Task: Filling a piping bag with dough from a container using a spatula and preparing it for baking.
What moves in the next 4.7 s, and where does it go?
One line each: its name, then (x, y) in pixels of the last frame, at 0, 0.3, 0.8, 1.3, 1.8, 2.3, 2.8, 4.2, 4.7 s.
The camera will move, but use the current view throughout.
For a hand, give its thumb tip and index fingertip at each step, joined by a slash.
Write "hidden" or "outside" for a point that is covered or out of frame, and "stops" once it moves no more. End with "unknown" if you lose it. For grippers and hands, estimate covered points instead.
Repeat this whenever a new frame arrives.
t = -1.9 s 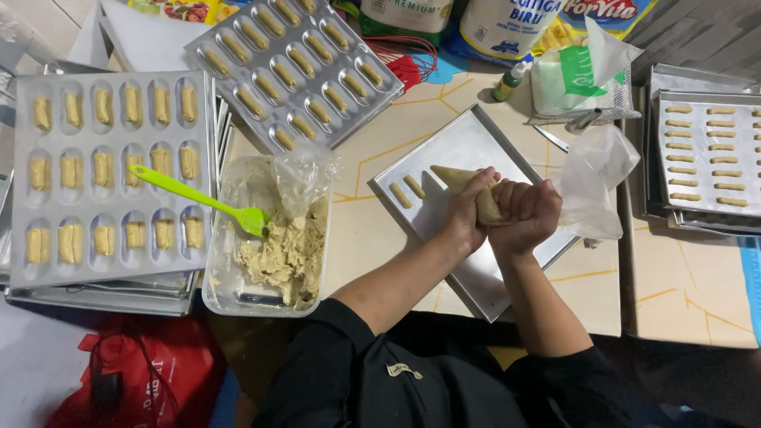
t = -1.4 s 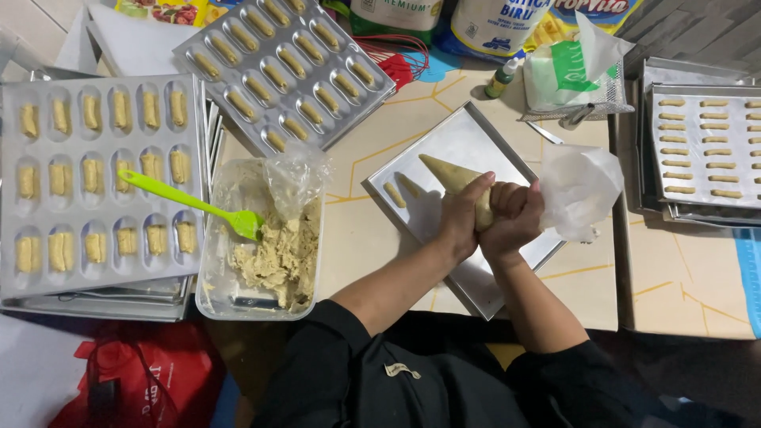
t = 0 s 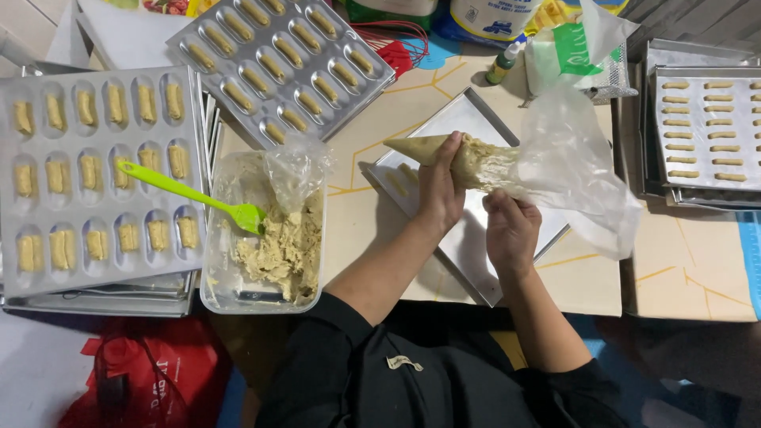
dough-filled plastic piping bag: (485, 164) (485, 174) (484, 177) (485, 177) (494, 183) (489, 181) (484, 185) (488, 186) (479, 189)
left hand: (464, 134)/(459, 139) (470, 137)/(461, 142) (481, 164)/(473, 165) (460, 138)/(454, 140) (479, 150)/(469, 156) (471, 145)/(464, 146) (469, 144)/(470, 147) (483, 156)/(484, 165) (480, 157)/(484, 166)
right hand: (500, 191)/(502, 190) (501, 182)/(519, 159) (485, 180)/(499, 175) (505, 199)/(508, 198) (492, 203)/(490, 206) (511, 182)/(514, 174) (517, 187)/(515, 177) (567, 172)/(517, 214) (547, 179)/(504, 218)

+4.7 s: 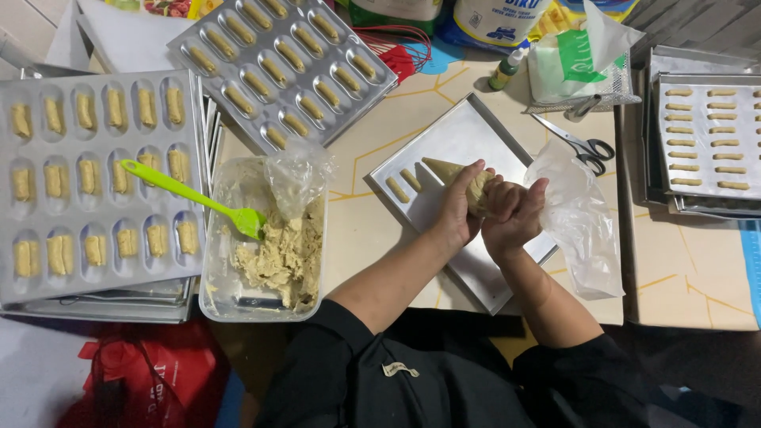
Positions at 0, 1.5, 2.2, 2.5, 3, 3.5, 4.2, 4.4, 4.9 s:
dough-filled plastic piping bag: (480, 193) (476, 194) (477, 199) (478, 201) (480, 203) (482, 207) (482, 211) stops
left hand: (482, 160)/(486, 169) (478, 165)/(475, 179) (478, 173)/(475, 184) (480, 175)/(478, 186) (481, 177)/(484, 187) (482, 180)/(482, 192) (484, 184)/(482, 200) stops
right hand: (550, 185)/(506, 223) (539, 182)/(500, 223) (545, 188)/(505, 227) (548, 191)/(506, 230) (550, 195)/(510, 232) (550, 199)/(510, 236) (554, 207)/(512, 243) stops

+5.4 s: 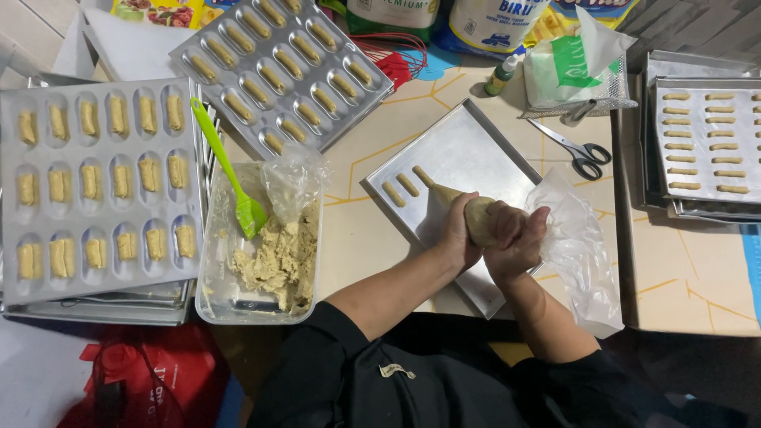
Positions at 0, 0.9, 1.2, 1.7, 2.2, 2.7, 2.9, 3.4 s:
dough-filled plastic piping bag: (482, 219) (495, 216) (504, 215) (507, 215) (502, 216) (502, 212) (502, 215) (510, 217)
green silicone spatula: (230, 172) (230, 172) (230, 172) (230, 172) (225, 170) (398, 202) (437, 164) (456, 144)
left hand: (482, 193)/(479, 207) (481, 185)/(485, 191) (488, 205)/(497, 210) (217, 152)/(194, 116) (209, 127)/(219, 119) (389, 201)/(396, 179) (444, 156)/(450, 136) (466, 148)/(470, 128)
right hand: (552, 214)/(510, 249) (553, 209)/(497, 211) (568, 211)/(511, 218) (571, 205)/(518, 215) (572, 206)/(519, 216) (567, 205)/(516, 212) (567, 207)/(512, 211) (575, 214)/(522, 217)

